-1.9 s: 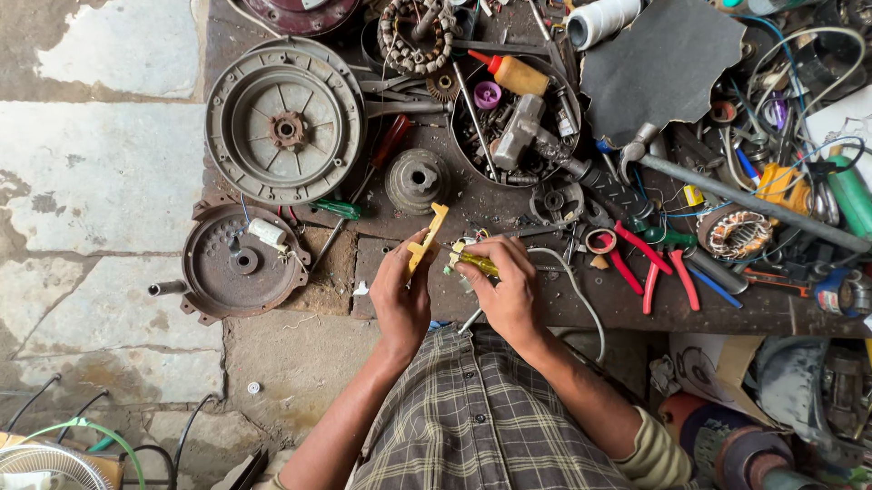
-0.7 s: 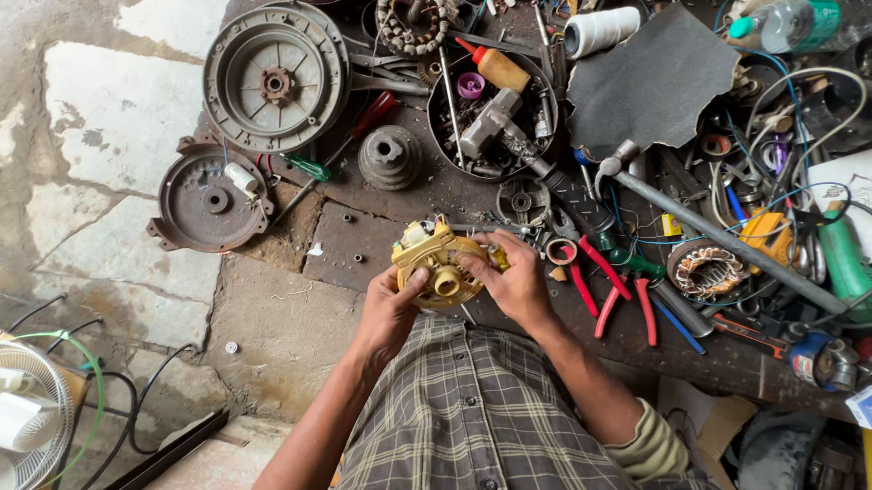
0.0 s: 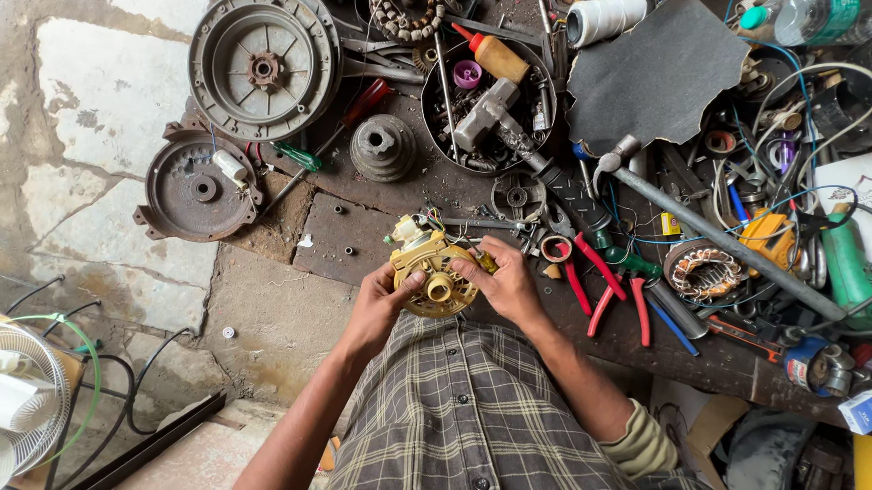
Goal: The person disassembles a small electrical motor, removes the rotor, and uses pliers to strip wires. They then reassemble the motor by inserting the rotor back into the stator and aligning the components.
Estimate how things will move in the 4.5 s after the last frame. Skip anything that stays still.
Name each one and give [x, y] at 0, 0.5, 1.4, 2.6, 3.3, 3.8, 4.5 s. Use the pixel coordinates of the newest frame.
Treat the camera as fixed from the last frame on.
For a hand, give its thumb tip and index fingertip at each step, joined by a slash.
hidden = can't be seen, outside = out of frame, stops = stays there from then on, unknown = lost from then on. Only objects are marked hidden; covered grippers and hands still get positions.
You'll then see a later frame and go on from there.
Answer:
round yellow plastic motor cover: [435, 276] [424, 289] [535, 265] [444, 235] [424, 203] [402, 212] [388, 243]
small electric motor with shaft and grey cord: [416, 235] [416, 235] [427, 250] [411, 230] [403, 216] [394, 224] [386, 253]
yellow-handled screwdriver: [482, 259] [481, 283] [563, 280] [471, 247] [455, 203] [433, 212] [410, 253]
left hand: [420, 273]/[429, 262] [416, 290]/[414, 273] [435, 302]/[468, 246] [409, 256]/[411, 205] [393, 238]/[405, 188] [383, 235]/[399, 189] [363, 268]/[374, 221]
right hand: [452, 266]/[462, 264] [456, 298]/[462, 282] [548, 281]/[553, 254] [457, 242]/[469, 221] [434, 199]/[446, 189] [404, 212]/[422, 193] [381, 255]/[393, 226]

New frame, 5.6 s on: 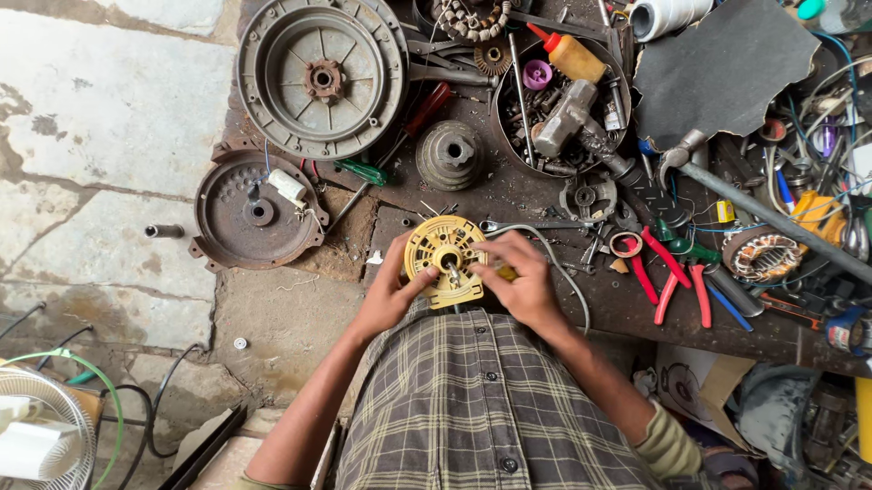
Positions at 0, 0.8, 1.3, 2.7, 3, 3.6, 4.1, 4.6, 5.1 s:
yellow-handled screwdriver: [503, 272] [500, 273] [497, 270] [504, 267] [506, 268] [498, 267] [517, 261] [487, 285] [473, 280]
left hand: [436, 270]/[425, 230] [439, 275]/[431, 233] [429, 257]/[422, 228] [442, 243]/[434, 231] [447, 243]/[438, 233] [433, 252]/[433, 235] [436, 250]/[434, 234] stops
right hand: [475, 269]/[476, 248] [480, 276]/[486, 282] [475, 269]/[485, 277] [484, 263]/[485, 266] [483, 266]/[492, 271] [476, 267]/[480, 266] [500, 267]/[508, 246] [493, 295]/[486, 282] [490, 306]/[484, 290]

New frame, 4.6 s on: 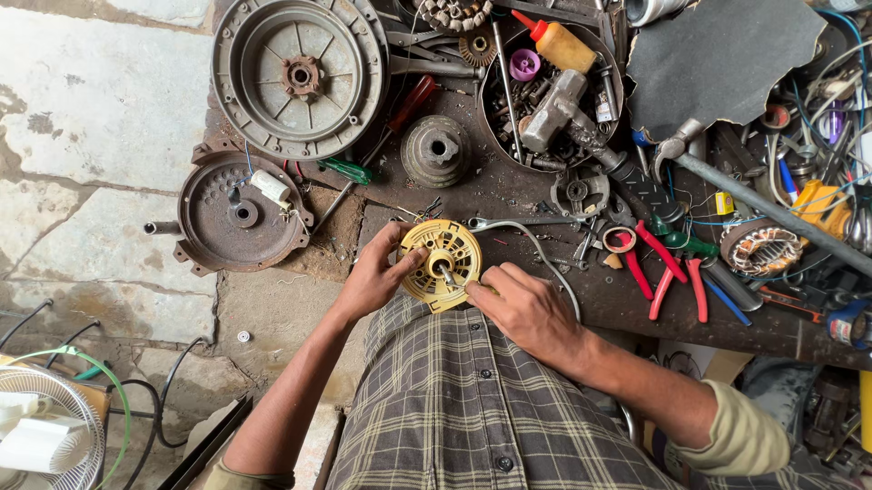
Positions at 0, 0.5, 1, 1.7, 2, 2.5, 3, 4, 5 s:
round yellow plastic motor cover: [440, 263] [442, 262] [445, 263] [442, 262] [441, 262] [440, 260] [440, 262] [464, 260] [465, 263]
small electric motor with shaft and grey cord: [440, 267] [443, 266] [445, 267] [442, 266] [440, 266] [440, 265] [440, 266] [459, 263] [456, 286]
yellow-handled screwdriver: [476, 287] [461, 283] hidden hidden hidden hidden hidden [508, 292] [499, 245]
left hand: [425, 251]/[420, 232] [426, 249]/[421, 230] [429, 249]/[422, 232] [429, 251]/[422, 235] [427, 249]/[424, 229] [426, 248]/[421, 230] [427, 249]/[422, 232] [451, 248]/[443, 235] [446, 237]/[456, 244]
right hand: [482, 297]/[474, 284] [478, 309]/[471, 293] [473, 316]/[478, 311] [474, 302]/[484, 303] [463, 311]/[476, 308] [460, 309]/[474, 308] [471, 305]/[482, 307] [503, 303]/[512, 288] [469, 249]/[481, 235]

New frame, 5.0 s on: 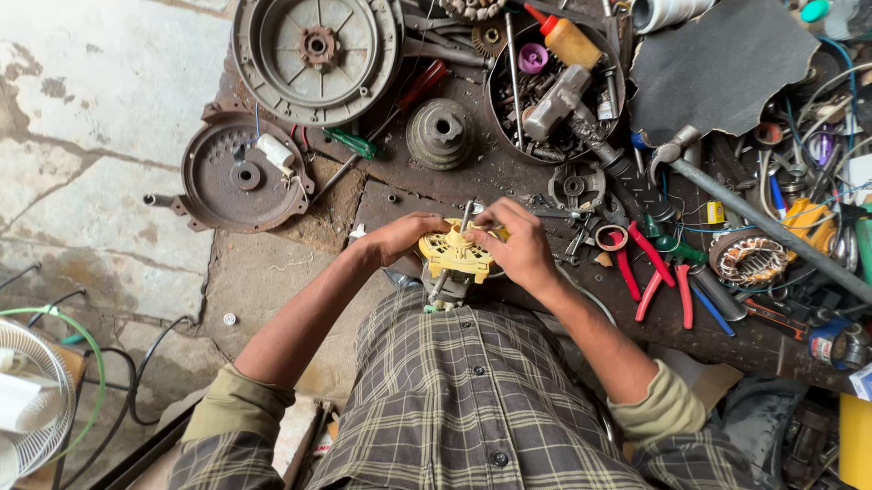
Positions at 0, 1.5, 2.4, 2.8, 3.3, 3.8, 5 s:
yellow-handled screwdriver: [495, 233] [493, 256] [494, 257] [497, 254] [502, 259] [508, 247] hidden
left hand: [444, 226]/[454, 236] [448, 283]/[444, 241] [449, 281]/[443, 236] [453, 280]/[446, 240] [456, 284]/[450, 236] [477, 278]/[429, 210] [460, 305]/[472, 261]
right hand: [465, 234]/[479, 223] [467, 274]/[460, 236] [470, 279]/[460, 239] [486, 264]/[464, 238] [491, 266]/[468, 244] [494, 261]/[476, 235] [509, 233]/[478, 221]

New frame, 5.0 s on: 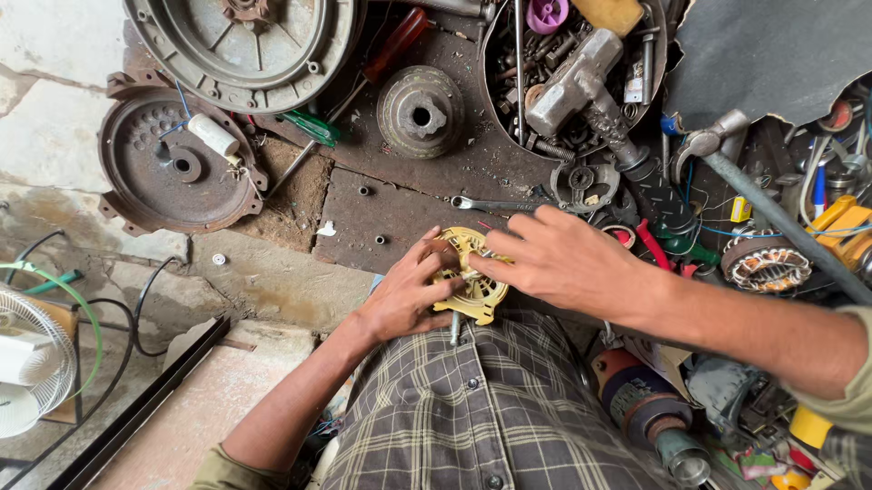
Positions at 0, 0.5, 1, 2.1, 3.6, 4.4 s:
right hand: [512, 271]/[475, 252] [502, 290]/[493, 273] [501, 292]/[491, 279] [483, 291]/[490, 278] [497, 309]/[479, 278] [488, 296]/[493, 278]

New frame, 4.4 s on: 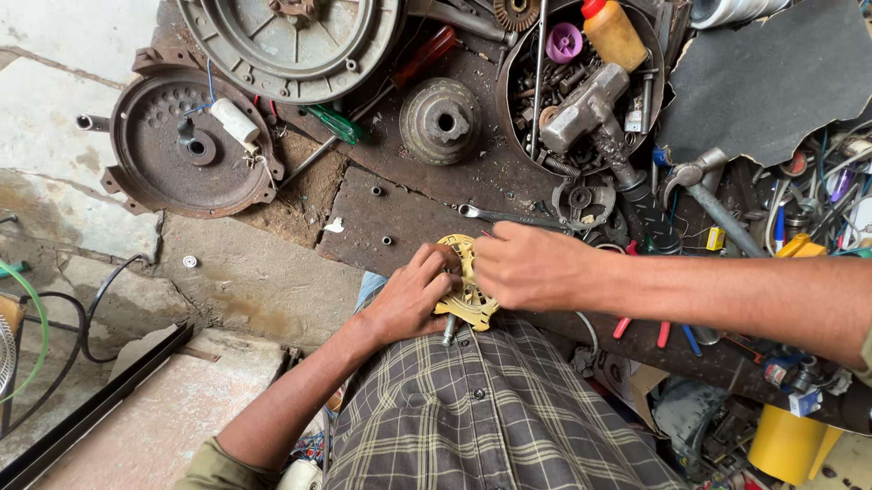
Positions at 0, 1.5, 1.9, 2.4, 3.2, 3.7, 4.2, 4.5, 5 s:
round yellow plastic motor cover: [465, 279] [465, 276] [466, 275] [465, 274] [461, 272] [459, 272] [460, 272] [458, 271] [427, 264]
small electric motor with shaft and grey cord: [456, 290] [457, 289] [457, 287] [457, 285] [452, 284] [452, 285] [454, 285] [452, 283] [423, 272]
left hand: [452, 320]/[459, 280] [456, 318]/[461, 278] [455, 316]/[462, 277] [452, 319]/[461, 279] [451, 312]/[457, 274] [450, 315]/[456, 275] [449, 318]/[459, 279] [449, 317]/[454, 270] [412, 257]/[416, 239]
right hand: [494, 290]/[500, 274] [486, 303]/[504, 281] [492, 284]/[498, 274] [491, 279]/[487, 270] [491, 296]/[483, 281] [485, 277]/[487, 264] [492, 282]/[488, 267] [475, 293]/[501, 281] [486, 306]/[490, 288]

